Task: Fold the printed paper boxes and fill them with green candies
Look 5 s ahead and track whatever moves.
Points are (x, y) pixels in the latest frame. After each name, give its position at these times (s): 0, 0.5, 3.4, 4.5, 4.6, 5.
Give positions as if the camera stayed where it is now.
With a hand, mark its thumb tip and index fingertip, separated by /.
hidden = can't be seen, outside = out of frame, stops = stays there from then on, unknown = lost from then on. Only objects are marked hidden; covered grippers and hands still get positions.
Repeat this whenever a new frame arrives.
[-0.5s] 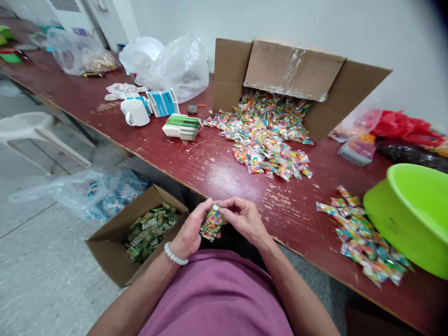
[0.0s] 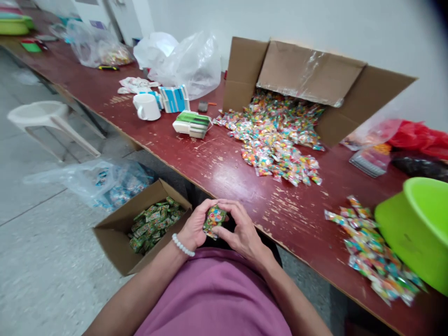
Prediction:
small green printed box: (214, 220) (202, 223) hidden hidden hidden hidden
stack of flat green boxes: (192, 123) (192, 123) (214, 154) (215, 156) stops
left hand: (221, 199)/(225, 202) (204, 206)/(210, 206) (214, 132)/(214, 139) (214, 138)/(212, 139) (214, 137)/(212, 139) (214, 137)/(213, 127)
right hand: (215, 228)/(218, 206) (198, 235)/(201, 202) (230, 162)/(231, 163) (236, 163)/(233, 163) (236, 163)/(233, 163) (238, 171)/(235, 167)

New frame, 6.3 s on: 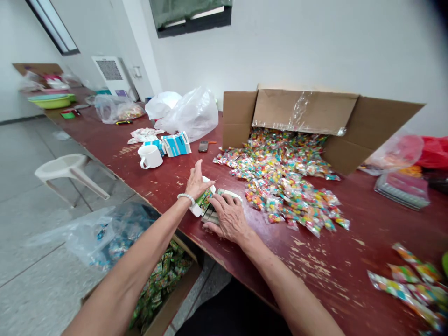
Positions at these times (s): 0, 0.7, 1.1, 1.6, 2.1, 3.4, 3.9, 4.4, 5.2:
stack of flat green boxes: (221, 210) (220, 210) (216, 211) (218, 210) (215, 209) (216, 212) (216, 223) (214, 227) (217, 212)
stack of flat green boxes: (202, 199) (204, 199) (207, 201) (208, 201) (207, 201) hidden (185, 205) (164, 200) (178, 197)
right hand: (203, 225)/(208, 201) (209, 223)/(212, 204) (211, 221)/(214, 206) (218, 211)/(231, 191) (217, 210)/(230, 190) (217, 216)/(229, 191) (225, 228)/(220, 205) (231, 232)/(210, 226) (227, 218)/(215, 214)

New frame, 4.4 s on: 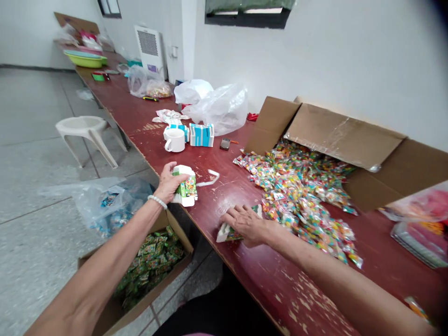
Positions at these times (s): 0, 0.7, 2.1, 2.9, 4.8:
stack of flat green boxes: (237, 228) (239, 216) (255, 225) stops
stack of flat green boxes: (184, 186) (197, 186) (214, 191) (224, 205) hidden
white paper band: (209, 178) (209, 178) hidden (220, 214) hidden
left hand: (190, 176)/(179, 164) (199, 176)/(192, 171) (215, 177)/(205, 165) (217, 211)/(226, 188) unknown
right hand: (246, 237)/(224, 224) (242, 221)/(230, 213) unknown

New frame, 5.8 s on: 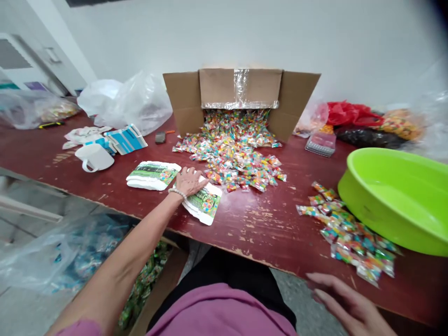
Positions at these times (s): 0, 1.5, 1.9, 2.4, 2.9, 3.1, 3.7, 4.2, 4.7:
stack of flat green boxes: (201, 199) (188, 199) (191, 203) stops
small green printed box: hidden (210, 210) (214, 218) (202, 247) (198, 257) (202, 253) (211, 255) (212, 240) (209, 242)
left hand: (208, 181)/(202, 176) (206, 222)/(202, 204) (206, 220)/(203, 203) (215, 258)/(217, 256) (218, 270)/(222, 256) (222, 266)/(227, 236) (231, 283)/(225, 265) (220, 245)/(220, 239) (211, 240)/(204, 223)
right hand: (303, 292)/(295, 280) (208, 214)/(215, 201) (220, 205)/(223, 209) (211, 235)/(215, 237) (210, 244)/(209, 240) (211, 244)/(212, 242) (214, 258)/(220, 255) (217, 230)/(221, 236) (214, 232)/(214, 221)

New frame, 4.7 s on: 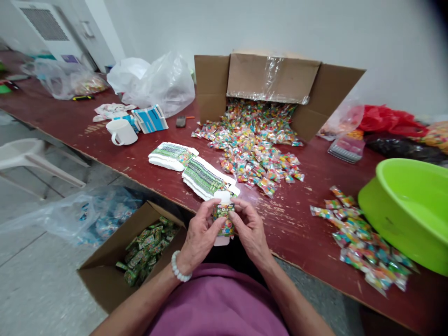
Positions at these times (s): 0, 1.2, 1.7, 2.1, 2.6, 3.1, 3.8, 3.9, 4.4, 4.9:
small green printed box: (224, 219) (213, 236) (203, 239) (213, 241) (185, 271) (203, 239) (205, 235) (210, 234) (205, 238) (202, 243)
clear packet of colorful candy: hidden hidden hidden hidden (267, 182) (264, 182) (239, 195) (219, 203) hidden hidden
left hand: (227, 218)/(221, 202) (212, 206)/(232, 226) (204, 210)/(215, 229) (208, 213)/(222, 215) (185, 278)/(195, 258) (209, 249)/(214, 231) (215, 241)/(216, 223) (218, 241)/(219, 222) (205, 215)/(219, 215) (204, 212)/(219, 217)
right hand: (231, 211)/(231, 202) (218, 219)/(219, 218) unknown

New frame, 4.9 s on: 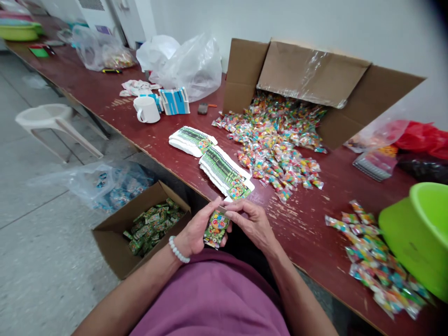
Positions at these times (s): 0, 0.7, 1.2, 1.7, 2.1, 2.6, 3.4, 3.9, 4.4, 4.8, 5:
small green printed box: (216, 227) (216, 228) (212, 222) (163, 204) hidden hidden hidden hidden hidden hidden hidden
small green printed box: hidden hidden (237, 192) (237, 192) (240, 195) (231, 225) (226, 220) (219, 241) (223, 216) (224, 214) (224, 221)
left hand: (221, 199)/(234, 207) (219, 199)/(236, 212) (217, 202)/(224, 200) (160, 196)/(159, 192) (194, 199)/(193, 188) (234, 238)/(247, 239) (232, 222)/(242, 234) (236, 240)/(231, 247) (235, 225)/(234, 225) (230, 220)/(215, 191) (229, 220)/(224, 201)
right hand: (227, 214)/(227, 214) (223, 211)/(223, 214) (209, 240)/(214, 205) (230, 201)/(244, 180) (247, 190)/(256, 187) (240, 204)/(240, 197) (233, 217)/(233, 207) (230, 231)/(234, 227) (232, 211)/(232, 218) (231, 209)/(237, 194) (234, 208)/(232, 203)

